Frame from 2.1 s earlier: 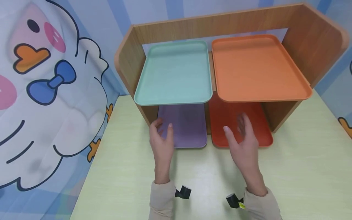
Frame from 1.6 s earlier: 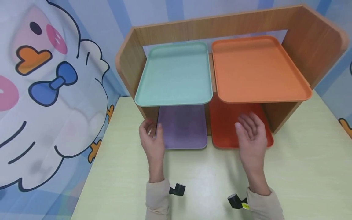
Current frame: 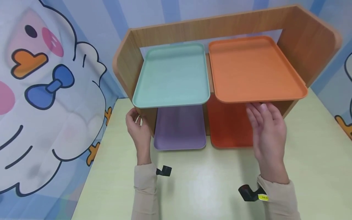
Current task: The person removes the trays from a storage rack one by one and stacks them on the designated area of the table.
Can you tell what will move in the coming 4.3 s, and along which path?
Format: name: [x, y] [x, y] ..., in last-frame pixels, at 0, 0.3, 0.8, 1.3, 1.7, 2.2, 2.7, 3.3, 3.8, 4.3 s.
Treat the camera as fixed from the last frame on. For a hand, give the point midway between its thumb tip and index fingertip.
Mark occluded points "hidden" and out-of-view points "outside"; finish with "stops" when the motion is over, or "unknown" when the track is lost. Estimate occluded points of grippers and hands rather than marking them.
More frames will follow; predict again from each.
orange tray: [251, 69] [251, 69] [251, 69] [251, 69] [251, 69] [253, 71] [254, 75] [257, 79] [259, 83] [260, 87]
right hand: [254, 103] [254, 102] [254, 98] [253, 96] [253, 96] [253, 98] [257, 102] [261, 108] [266, 114] [269, 119]

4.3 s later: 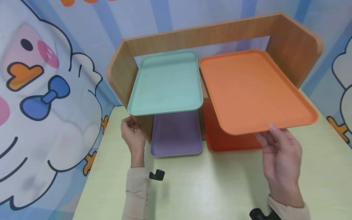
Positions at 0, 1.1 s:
orange tray: [250, 91] [255, 97]
right hand: [260, 122] [274, 128]

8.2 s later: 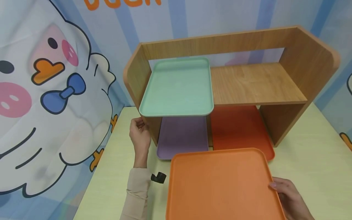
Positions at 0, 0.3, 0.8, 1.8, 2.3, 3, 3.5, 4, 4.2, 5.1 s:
orange tray: [222, 189] [220, 191] [217, 193] [214, 195] stops
right hand: [260, 176] [256, 178] [251, 180] [248, 185] [249, 187] [250, 192] stops

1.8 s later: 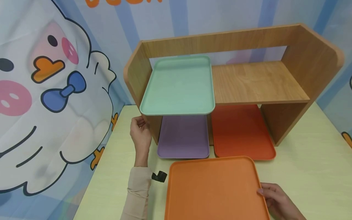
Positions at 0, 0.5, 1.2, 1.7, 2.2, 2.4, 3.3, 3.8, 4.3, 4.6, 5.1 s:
right hand: [249, 184] [250, 186] [251, 191] [249, 191] [249, 192] [250, 191] [249, 190] [249, 177] [246, 151] [242, 143] [230, 133]

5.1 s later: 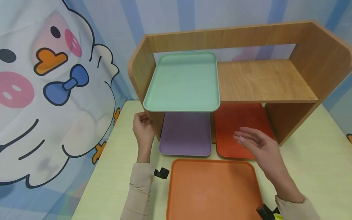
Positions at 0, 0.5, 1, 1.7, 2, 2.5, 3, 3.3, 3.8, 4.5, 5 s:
mint green tray: [185, 81] [185, 81] [185, 81] [185, 81] [185, 81] [184, 81] [185, 81] [185, 81] [185, 83] [188, 85] [191, 91]
right hand: [234, 132] [224, 126] [213, 120] [201, 116] [198, 114] [195, 110] [195, 106] [195, 106] [195, 108] [206, 112] [213, 116]

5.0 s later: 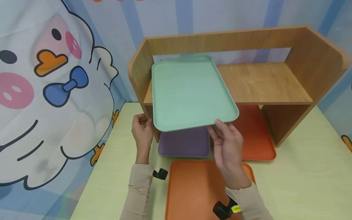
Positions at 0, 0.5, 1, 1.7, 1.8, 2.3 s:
mint green tray: [190, 92] [193, 96] [198, 102] [203, 108] [203, 110] [209, 117]
right hand: [212, 117] [220, 122] [228, 127] [241, 133] [243, 134] [254, 138]

